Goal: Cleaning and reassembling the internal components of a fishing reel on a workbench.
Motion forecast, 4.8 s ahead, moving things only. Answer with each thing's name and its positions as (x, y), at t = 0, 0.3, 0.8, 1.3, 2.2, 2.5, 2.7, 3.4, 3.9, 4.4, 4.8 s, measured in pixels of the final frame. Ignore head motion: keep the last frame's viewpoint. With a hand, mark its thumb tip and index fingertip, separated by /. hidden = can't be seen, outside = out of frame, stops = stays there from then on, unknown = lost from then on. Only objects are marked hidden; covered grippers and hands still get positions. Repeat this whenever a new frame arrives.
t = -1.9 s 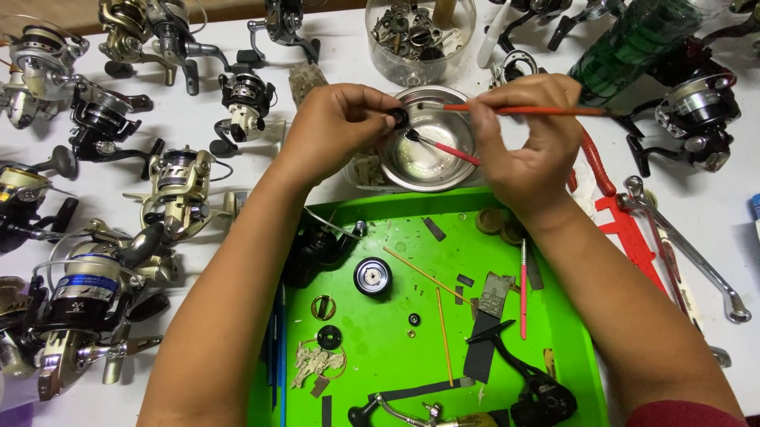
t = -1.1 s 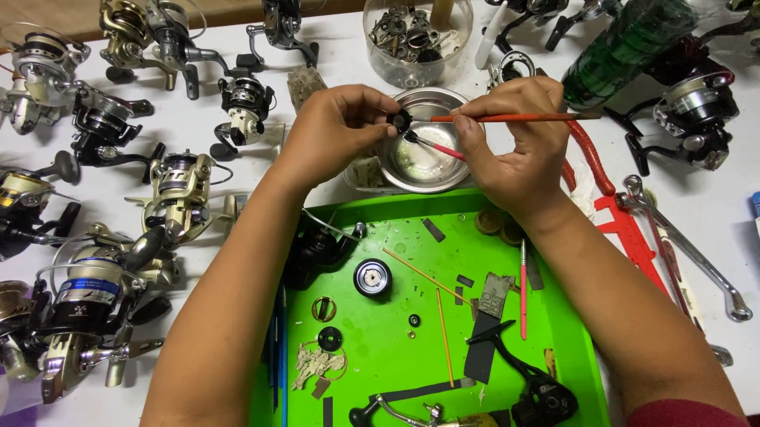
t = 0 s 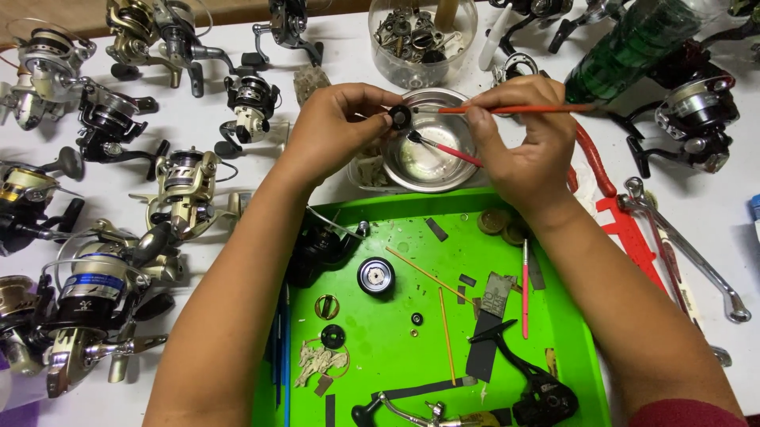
black flat washer: (400, 116) (396, 115) (381, 100) (379, 99) (360, 112) (363, 113) (365, 113) (374, 116) (380, 118) (375, 111) (389, 101)
long orange-red paintbrush: (505, 109) (475, 106) (469, 152) (429, 164) (500, 133) stops
crumpled off-white rag: (370, 168) (370, 168) (370, 168) (370, 168) (370, 130) (375, 132) (374, 135) (384, 154) (382, 148) (375, 150) (389, 139)
left hand: (391, 118)/(402, 105) (386, 114)/(397, 101) (377, 94)/(383, 92) (372, 95)/(380, 88) (355, 106)/(366, 94) (366, 119)/(371, 96) (367, 122)/(362, 82) (379, 136)/(381, 103) (370, 128)/(370, 98) (361, 115)/(361, 99) (377, 134)/(387, 112)
right hand: (474, 107)/(476, 108) (452, 124)/(453, 117) (511, 126)/(520, 103) (437, 135)/(433, 129) (375, 115)/(380, 112) (368, 108)/(377, 105) (376, 108)/(369, 98) (374, 121)/(375, 121) (393, 114)/(390, 109) (384, 122)/(386, 109) (396, 103)/(395, 102)

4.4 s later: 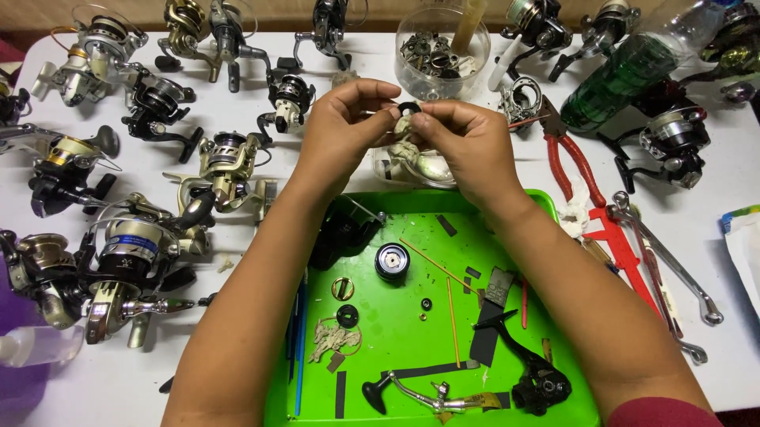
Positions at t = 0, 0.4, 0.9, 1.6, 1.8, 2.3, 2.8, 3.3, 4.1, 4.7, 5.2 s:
black flat washer: (408, 109) (422, 102) (419, 101) (419, 108) (417, 107) (417, 107) (425, 105) (427, 103) (421, 111) (417, 117) (415, 118)
crumpled off-white rag: (405, 142) (418, 134) (407, 134) (406, 139) (404, 139) (407, 137) (415, 139) (423, 141) (417, 131) (416, 121) (411, 134)
left hand: (397, 111)/(397, 98) (408, 129)/(418, 111) (413, 110)/(412, 96) (414, 110)/(412, 106) (409, 104)/(408, 104) (410, 115)/(415, 107) (418, 114)/(418, 110) (420, 117)/(419, 111) (409, 116)/(414, 100) (411, 122)/(411, 91) (407, 115)/(406, 91)
right hand: (415, 119)/(417, 109) (428, 102)/(426, 103) (422, 111)/(419, 109) (422, 113)/(420, 117) (415, 120)/(414, 116) (417, 115)/(415, 127) (423, 116)/(421, 124) (432, 107)/(423, 115) (431, 116)/(428, 104) (434, 116)/(433, 107) (431, 112)/(425, 105)

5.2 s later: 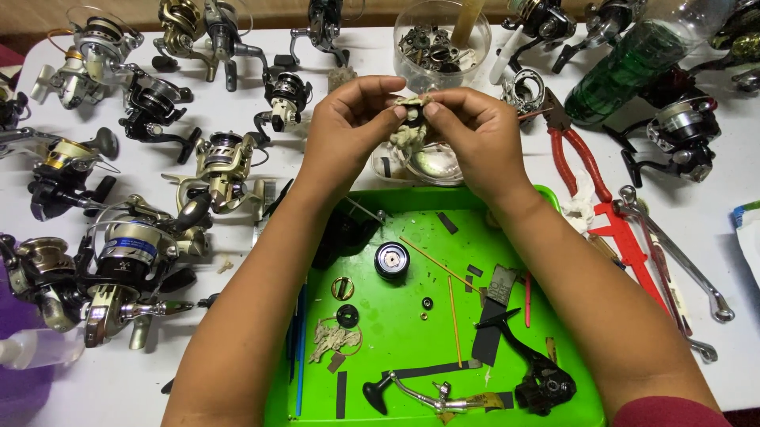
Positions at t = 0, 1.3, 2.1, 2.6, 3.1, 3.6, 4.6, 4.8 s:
black flat washer: (412, 114) (399, 94) (400, 94) (375, 75) (379, 98) (380, 150) hidden hidden
crumpled off-white rag: (408, 130) (426, 139) (422, 160) (396, 100) (450, 91) (398, 169) (402, 164) (425, 150)
left hand: (403, 111)/(403, 87) (391, 96)/(396, 91) (392, 90)/(393, 92) (366, 69)/(363, 72) (373, 92)/(375, 91) (373, 140)/(381, 140) (405, 208)/(424, 195) (395, 208)/(411, 201)
right hand: (428, 108)/(423, 100) (430, 95)/(427, 87) (420, 110)/(414, 102) (397, 54)/(396, 38) (454, 98)/(449, 83) (409, 175)/(400, 156) (427, 165)/(403, 145) (454, 158)/(432, 144)

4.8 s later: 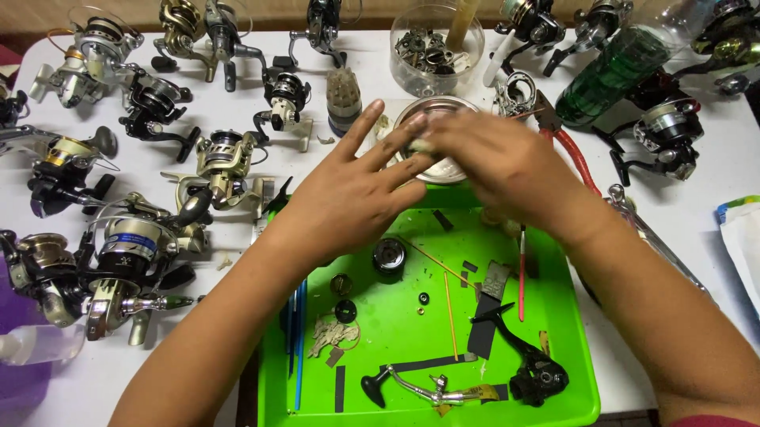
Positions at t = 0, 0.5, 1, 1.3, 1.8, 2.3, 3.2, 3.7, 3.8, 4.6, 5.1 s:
black flat washer: hidden hidden hidden hidden (350, 119) (357, 132) (451, 242) (448, 261) (446, 268) (395, 318) (395, 318)
crumpled off-white rag: (422, 145) (424, 119) (405, 155) (386, 129) (377, 149) stops
black round knob cap: (346, 311) (346, 311) (346, 311) (346, 311) (346, 311) (346, 311) (346, 311) (346, 311) (346, 311) (346, 311) (362, 305)
left hand: (392, 203)/(408, 195) (404, 214)/(425, 197) (419, 226)/(425, 223) (340, 119)/(348, 123) (341, 110)/(345, 112) (357, 137)/(350, 113) (377, 243)/(382, 212) (380, 234)/(387, 223) (359, 227)/(366, 214) (318, 245)/(326, 235) (318, 261)/(329, 246)
right hand: (450, 154)/(428, 139) (457, 130)/(428, 108) (428, 163)/(417, 163) (413, 118)/(396, 118) (382, 143)/(384, 143) (390, 122)/(368, 115) (457, 246)/(457, 230) (446, 257)/(440, 248) (445, 267)/(438, 258) (383, 305)/(369, 295) (364, 314)/(350, 314)

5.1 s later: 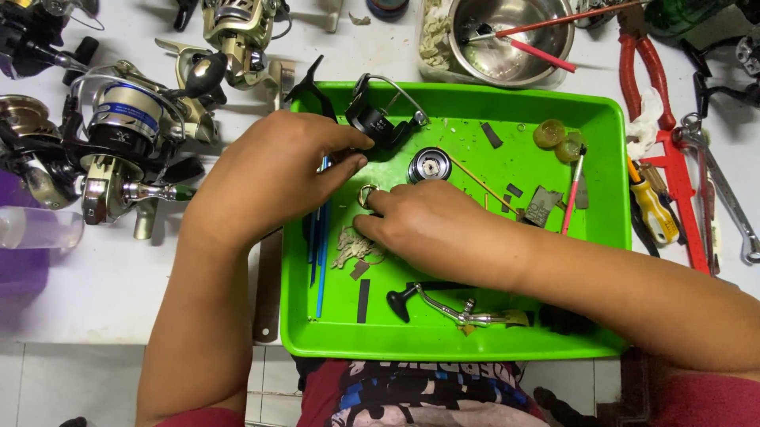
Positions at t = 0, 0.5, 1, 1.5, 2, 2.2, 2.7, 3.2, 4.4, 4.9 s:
black round knob cap: (399, 218) (425, 212) (441, 177) (451, 152) (440, 159) (439, 157) (464, 134) (470, 133) (435, 161) (434, 167)
gold ring with crossbar: (367, 196) (371, 194) (386, 182) (405, 168) (417, 165) (420, 162) (429, 157) (423, 148) (427, 162) (434, 159)
left hand: (357, 163)/(369, 147) (376, 197)/(370, 180) (357, 201)/(352, 200) (400, 165)/(415, 152) (413, 163)/(425, 147) (414, 164)/(427, 145) (415, 162)/(430, 140) (413, 156)/(427, 129) (422, 165)/(439, 143) (421, 172)/(432, 149)
right hand: (397, 230)/(381, 229) (438, 229)/(417, 198) (441, 195)/(429, 163) (450, 168)/(449, 134) (440, 174)/(439, 141) (441, 171)/(436, 138) (461, 158)/(457, 116) (476, 153)/(465, 117) (437, 180)/(438, 138) (449, 163)/(444, 138)

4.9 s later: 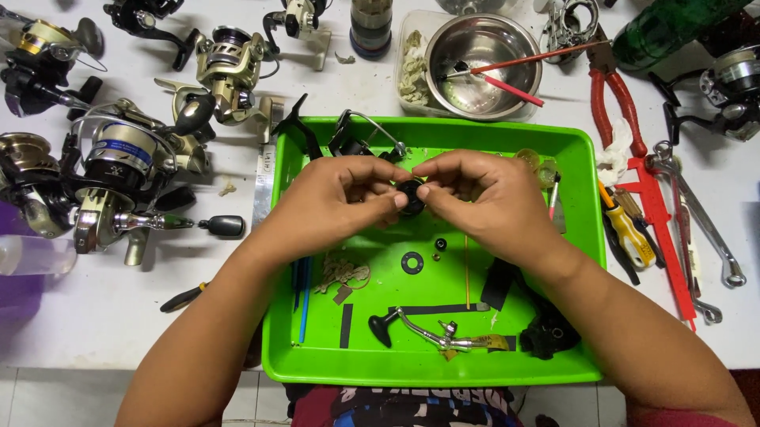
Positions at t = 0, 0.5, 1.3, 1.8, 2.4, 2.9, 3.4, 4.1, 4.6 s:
black flat washer: (412, 262) (412, 262) (412, 262) (411, 264) (459, 229) (458, 220) (400, 275) stops
black round knob cap: (410, 197) (389, 220) (357, 265) (357, 265) (358, 263) (360, 270) (375, 253) (378, 261) hidden
small brass nut: (436, 257) (436, 257) (436, 257) (436, 257) (436, 257) (436, 257) hidden hidden (446, 231)
left hand: (398, 202)/(408, 180) (365, 151)/(379, 143) (372, 159)/(379, 161) (367, 167)/(370, 166) (351, 270)/(349, 239) (350, 269)/(347, 261) (364, 255)/(372, 251) (374, 257)/(379, 254) (383, 265)/(391, 257)
right hand: (424, 193)/(418, 170) (404, 214)/(389, 202) (402, 255)/(392, 243) (415, 272)/(414, 253) (461, 229)/(455, 218) (461, 224)/(460, 216) (438, 252)/(427, 244) (442, 259)/(439, 250) (452, 238)/(444, 227)

